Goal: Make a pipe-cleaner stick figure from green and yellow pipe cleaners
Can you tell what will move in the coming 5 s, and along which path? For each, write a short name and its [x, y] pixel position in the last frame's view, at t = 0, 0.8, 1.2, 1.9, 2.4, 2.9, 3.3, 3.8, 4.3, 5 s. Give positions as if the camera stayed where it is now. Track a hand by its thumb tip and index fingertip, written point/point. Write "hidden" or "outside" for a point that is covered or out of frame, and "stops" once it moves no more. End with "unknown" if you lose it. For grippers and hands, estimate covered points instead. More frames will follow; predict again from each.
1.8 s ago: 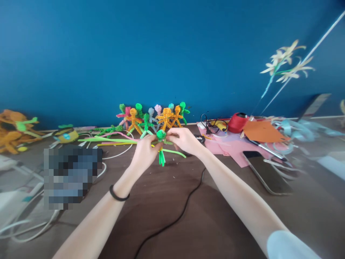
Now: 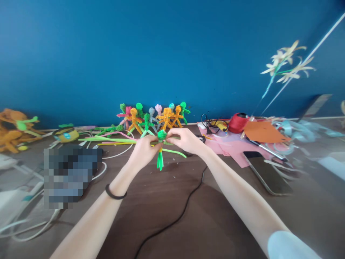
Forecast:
green and yellow pipe-cleaner figure: [161, 148] [162, 150] [161, 147] [157, 147] [161, 149] [163, 150] [156, 150] [145, 148] [143, 145] [142, 145]
light green pipe cleaner: [168, 143] [171, 144] [168, 140] [164, 143] [169, 144] [171, 143] [169, 136] [163, 134] [160, 128] [162, 128]
black scissors: hidden hidden hidden hidden hidden [187, 151] [187, 151] [183, 145] [184, 145] [180, 143]
left hand: [162, 144]/[163, 146] [163, 143]/[167, 145] [164, 141]/[165, 140] [157, 141]/[156, 146] [163, 145]/[161, 147] [167, 145]/[166, 144] [162, 143]/[161, 146] [152, 139]/[150, 144] [148, 136]/[146, 142] [147, 136]/[146, 140]
right hand: [167, 141]/[166, 142] [167, 140]/[168, 139] [163, 141]/[167, 144] [162, 144]/[160, 148] [166, 140]/[167, 141] [167, 139]/[169, 139] [172, 132]/[171, 131] [188, 148]/[186, 145] [187, 151]/[183, 148] [175, 150]/[172, 143]

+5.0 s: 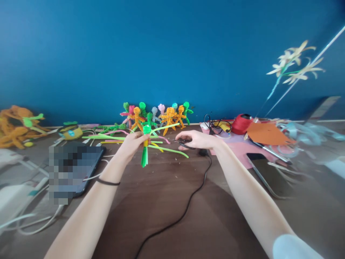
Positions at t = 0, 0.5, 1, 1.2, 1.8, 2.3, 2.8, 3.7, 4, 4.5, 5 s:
green and yellow pipe-cleaner figure: [146, 143] [149, 146] [151, 148] [152, 151] [153, 151] [150, 150] [147, 149] [149, 148] [150, 148] [152, 147] [154, 148]
light green pipe cleaner: [165, 127] [173, 130] [176, 132] [179, 134] [185, 146] [185, 150] [180, 148] [169, 127] [175, 128] [168, 123] [172, 131]
black scissors: [184, 142] [184, 143] [185, 143] [184, 145] [179, 147] [176, 148] [174, 149] [173, 147] [174, 146] [174, 147] [173, 149]
left hand: [151, 135]/[149, 138] [155, 139]/[154, 139] [155, 143]/[154, 143] [157, 146]/[157, 144] [156, 150]/[164, 143] [155, 147]/[159, 145] [152, 146]/[157, 143] [153, 146]/[158, 142] [151, 145]/[159, 138] [157, 148]/[159, 140] [160, 152]/[162, 142]
right hand: [179, 149]/[175, 143] [180, 149]/[174, 142] [183, 150]/[176, 143] [182, 151]/[174, 144] [182, 149]/[171, 145] [180, 149]/[168, 147] [179, 151]/[169, 152] [182, 150]/[171, 151] [181, 149]/[171, 150] [179, 151]/[172, 151] [178, 153]/[172, 155]

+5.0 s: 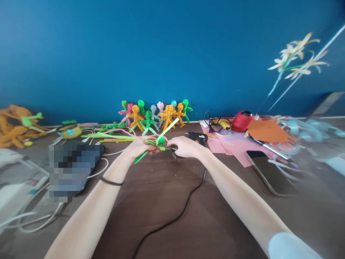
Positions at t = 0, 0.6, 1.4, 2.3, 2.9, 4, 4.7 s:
green and yellow pipe-cleaner figure: [152, 147] [151, 147] [146, 143] [150, 141] [158, 141] [159, 146] [155, 145]
light green pipe cleaner: [168, 129] [165, 128] [172, 128] [177, 131] [177, 131] hidden [175, 133]
black scissors: [171, 147] [169, 148] [180, 138] [182, 141] hidden hidden [182, 147]
left hand: [159, 150]/[160, 141] [158, 149]/[159, 141] [155, 144]/[150, 138] [157, 136]/[154, 135] [163, 138]/[159, 137] [162, 141]/[163, 140] [159, 141]/[158, 140]
right hand: [176, 151]/[170, 153] [175, 151]/[168, 152] [174, 143]/[181, 141] [183, 142]/[182, 137] [161, 139]/[167, 143] [163, 140]/[163, 140] [181, 139]/[177, 138]

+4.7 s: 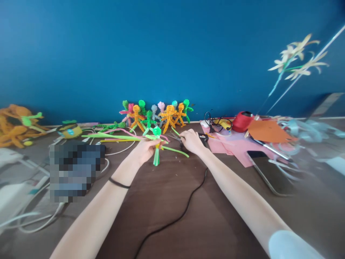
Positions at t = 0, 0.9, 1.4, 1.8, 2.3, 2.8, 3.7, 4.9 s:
green and yellow pipe-cleaner figure: [157, 145] [159, 143] [155, 142] [155, 143] [153, 142] [162, 146] [165, 148] [167, 149]
light green pipe cleaner: [176, 132] [174, 134] [180, 133] [172, 121] [169, 136] [162, 140] [169, 143] [171, 145]
left hand: [161, 141]/[160, 140] [156, 134]/[159, 135] [154, 137]/[156, 135] [156, 138]/[154, 136] [156, 132]/[156, 132] [169, 141]/[166, 139] [170, 144]/[170, 142] [173, 146]/[168, 140]
right hand: [182, 139]/[178, 138] [185, 135]/[181, 137] [191, 125]/[183, 125] [189, 127]/[180, 124] [187, 139]/[179, 138] [172, 145]/[170, 140] [171, 141]/[172, 143] [172, 145]/[173, 146]

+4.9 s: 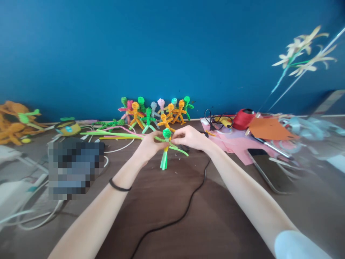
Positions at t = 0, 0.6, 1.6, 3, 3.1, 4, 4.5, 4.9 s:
green and yellow pipe-cleaner figure: [166, 147] [167, 148] [167, 152] [167, 145] [167, 145] [161, 139] [161, 140] [165, 142]
light green pipe cleaner: [170, 143] [171, 144] [172, 148] [172, 138] [173, 139] [167, 133] [167, 146] [169, 140]
left hand: [172, 144]/[167, 137] [173, 145]/[168, 138] [171, 149]/[170, 150] [170, 139]/[171, 136] [170, 140]/[171, 137] [162, 135]/[161, 133] [162, 139]/[163, 138] [167, 142]/[168, 141]
right hand: [172, 143]/[172, 144] [173, 145]/[172, 146] [174, 148]/[172, 149] [172, 136]/[172, 137] [172, 137]/[172, 137] [166, 139]/[167, 146] [166, 142]/[169, 148] [171, 137]/[170, 142]

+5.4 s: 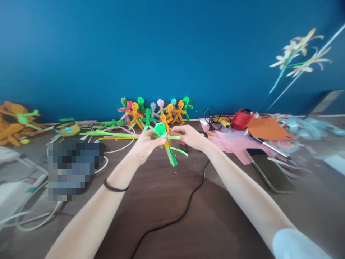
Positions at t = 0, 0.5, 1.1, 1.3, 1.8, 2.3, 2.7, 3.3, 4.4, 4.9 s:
green and yellow pipe-cleaner figure: [166, 143] [159, 138] [162, 142] [163, 143] [162, 140] [162, 140] [165, 143] [162, 139] [163, 143] [159, 137]
light green pipe cleaner: [173, 137] [167, 133] [170, 139] [171, 137] [169, 134] [168, 140] [173, 139] [169, 133] [171, 138] [166, 140]
left hand: [169, 140]/[167, 137] [162, 135]/[161, 133] [165, 141]/[166, 139] [166, 141]/[167, 137] [165, 136]/[163, 134] [164, 141]/[165, 140] [168, 144]/[169, 140] [164, 135]/[162, 133] [167, 140]/[166, 137] [161, 136]/[160, 135]
right hand: [169, 135]/[173, 141] [166, 141]/[167, 148] [173, 134]/[171, 138] [173, 133]/[172, 136] [168, 141]/[171, 149] [171, 144]/[173, 151] [173, 133]/[178, 142] [169, 142]/[170, 150] [172, 135]/[178, 142] [168, 150]/[170, 154]

